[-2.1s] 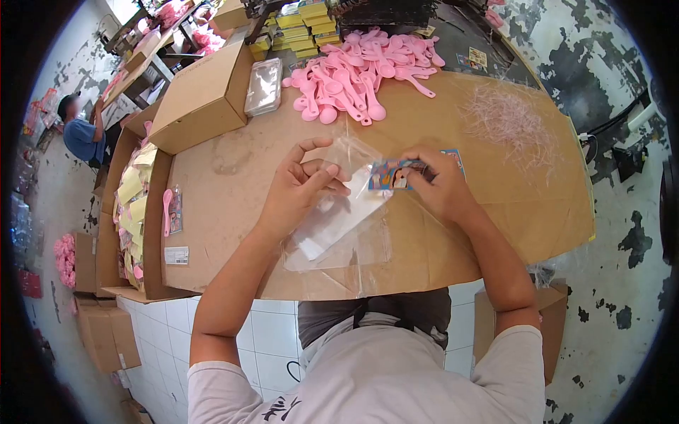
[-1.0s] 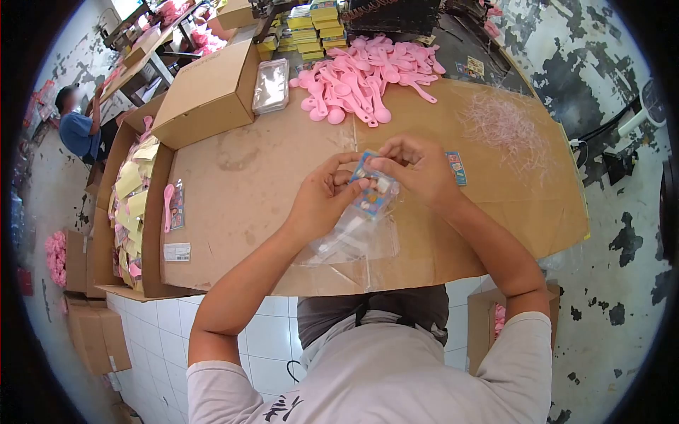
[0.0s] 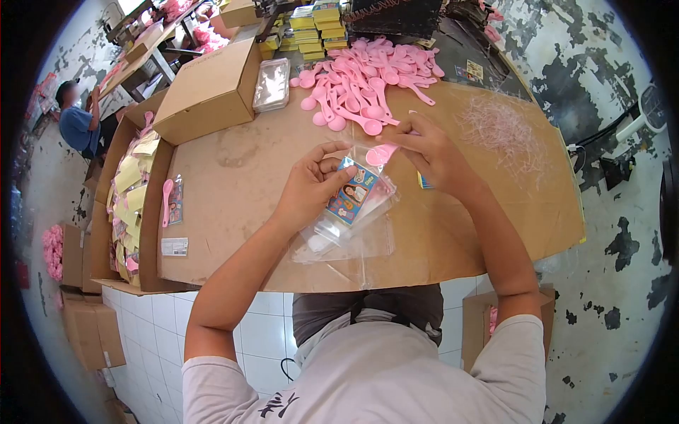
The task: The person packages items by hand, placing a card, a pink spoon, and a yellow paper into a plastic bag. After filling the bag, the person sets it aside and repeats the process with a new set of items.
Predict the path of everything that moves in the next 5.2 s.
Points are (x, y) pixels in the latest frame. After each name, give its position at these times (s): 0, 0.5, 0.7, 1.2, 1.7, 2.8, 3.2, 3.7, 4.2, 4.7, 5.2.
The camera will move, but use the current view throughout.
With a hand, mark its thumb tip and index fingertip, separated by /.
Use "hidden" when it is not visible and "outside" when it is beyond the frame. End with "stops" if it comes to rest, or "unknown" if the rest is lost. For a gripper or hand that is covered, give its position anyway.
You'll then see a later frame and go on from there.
clear plastic bag: (349, 197) (353, 211) (351, 215) (358, 213) (366, 211) (371, 219) (371, 203) (371, 197) (368, 185) (380, 198) (380, 199)
blue picture card with yellow back: (351, 192) (357, 211) (355, 215) (360, 218) (367, 217) (372, 222) (371, 207) (372, 201) (374, 192) (380, 197) (380, 198)
pink plastic spoon: (390, 149) (387, 174) (389, 171) (361, 204) (368, 211) hidden hidden hidden (379, 220) (377, 229) (376, 229)
left hand: (351, 167)/(349, 149) (365, 184)/(370, 175) (365, 184)/(369, 177) (368, 184)/(374, 180) (368, 183)/(375, 172) (368, 189)/(368, 163) (359, 173)/(368, 160) (355, 165)/(357, 149) (349, 158)/(352, 143) (360, 171)/(366, 163) (357, 173)/(364, 165)
right hand: (402, 152)/(387, 141) (398, 167)/(386, 154) (401, 168)/(390, 152) (383, 193)/(360, 164) (391, 190)/(388, 184) (376, 174)/(375, 165) (479, 126)/(469, 125) (439, 149)/(436, 122) (378, 183)/(367, 156) (394, 169)/(387, 163) (397, 174)/(389, 168)

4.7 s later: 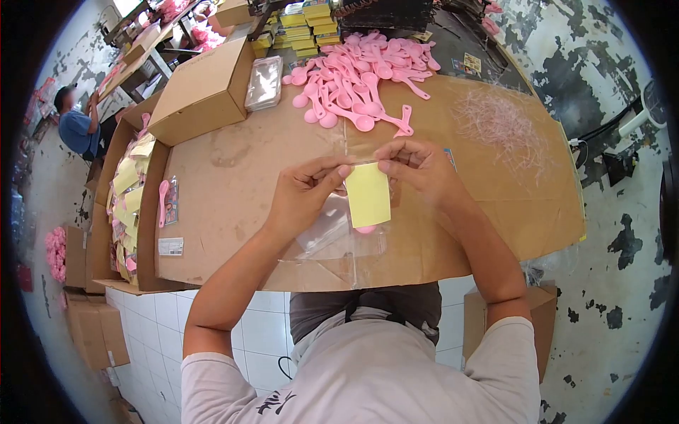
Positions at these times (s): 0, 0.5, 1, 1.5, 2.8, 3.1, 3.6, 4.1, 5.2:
clear plastic bag: hidden hidden hidden (330, 209) (346, 201) (342, 202) (331, 203) (334, 203) (337, 206)
blue picture card with yellow back: (449, 158) (449, 158) (449, 158) (449, 158) (435, 165) (434, 160) (394, 170) (393, 167) (383, 182)
left hand: (347, 169)/(354, 161) (344, 172)/(353, 162) (345, 187)/(349, 170) (144, 182)/(127, 171) (342, 186)/(338, 174) (335, 180)/(332, 177) (352, 177)/(354, 160) (352, 181)/(356, 163) (359, 186)/(360, 183)
right hand: (383, 166)/(376, 160) (386, 171)/(378, 165) (380, 188)/(368, 159) (376, 199)/(369, 187) (441, 157)/(440, 146) (445, 145)/(445, 138) (407, 157)/(403, 148) (409, 155)/(404, 148) (397, 174)/(385, 167)

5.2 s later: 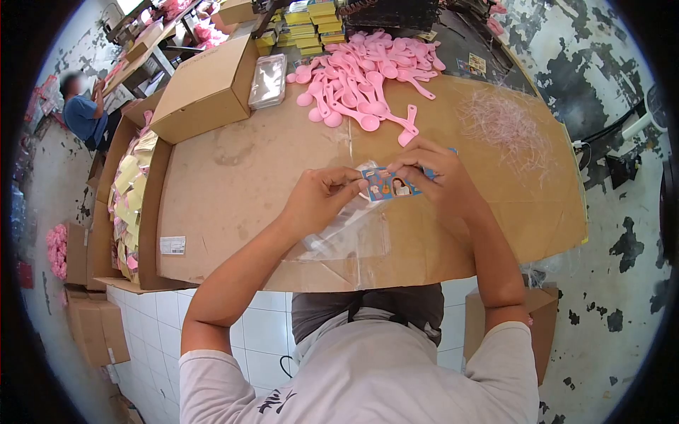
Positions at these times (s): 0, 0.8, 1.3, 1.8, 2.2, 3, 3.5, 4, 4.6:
clear plastic bag: (342, 207) (342, 211) (338, 204) (345, 212) (341, 216) (356, 210) (350, 204) (349, 218) (343, 193)
blue picture card with yellow back: (390, 183) (348, 208) (343, 199) (349, 212) (345, 221) (359, 217) (355, 211) (349, 223) (344, 198)
pink plastic spoon: hidden hidden (397, 149) (389, 175) (347, 209) (372, 192) (366, 182) (336, 245) (352, 166)
left hand: (364, 186)/(365, 183) (355, 176)/(359, 172) (351, 167)/(352, 158) (362, 180)/(367, 173) (360, 181)/(372, 178) (367, 187)/(373, 158) (360, 188)/(367, 155) (358, 189)/(358, 152) (345, 164)/(347, 140)
right hand: (402, 175)/(391, 167) (382, 159)/(376, 149) (408, 142)/(400, 138) (403, 167)/(395, 160) (392, 181)/(361, 148) (372, 173)/(365, 161) (375, 153)/(370, 139) (360, 172)/(357, 155) (516, 115)/(517, 97)

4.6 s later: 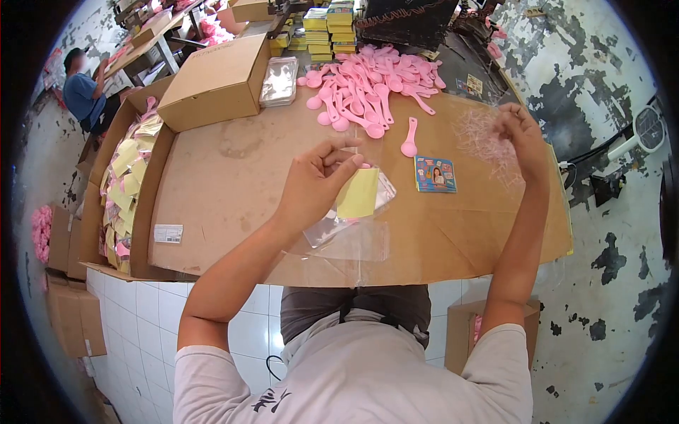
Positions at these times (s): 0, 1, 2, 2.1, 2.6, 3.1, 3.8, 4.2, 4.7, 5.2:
clear plastic bag: (358, 189) (374, 189) (376, 193) (377, 193) (338, 196) hidden hidden hidden hidden hidden
blue picture card with yellow back: (359, 193) (374, 191) (376, 194) (377, 194) (339, 194) hidden hidden hidden hidden hidden
pink plastic spoon: (365, 166) (375, 215) (373, 221) (374, 221) (348, 231) hidden hidden hidden hidden hidden
clear plastic bag: hidden hidden hidden hidden (374, 198) (374, 198) (352, 203) (338, 182) (343, 197) (351, 207)
blue picture card with yellow back: (435, 175) (435, 175) (435, 175) (435, 175) (435, 175) (436, 174) (423, 169) (403, 184) (402, 172) (368, 199)
left hand: (360, 163)/(361, 142) (359, 165)/(364, 156) (360, 169)/(364, 162) (360, 169)/(363, 160) (320, 188)/(320, 182) (312, 213)/(316, 180) (353, 185)/(347, 180) (351, 162)/(351, 142) (366, 177)/(361, 150) (367, 177)/(369, 159)
right hand: (509, 134)/(511, 117) (390, 170)/(384, 161) (394, 174)/(392, 164) (394, 174)/(391, 157) (399, 178)/(394, 155) (440, 175)/(437, 157) (432, 169)/(428, 161) (406, 184)/(401, 173) (406, 167)/(402, 152) (387, 183)/(380, 173)

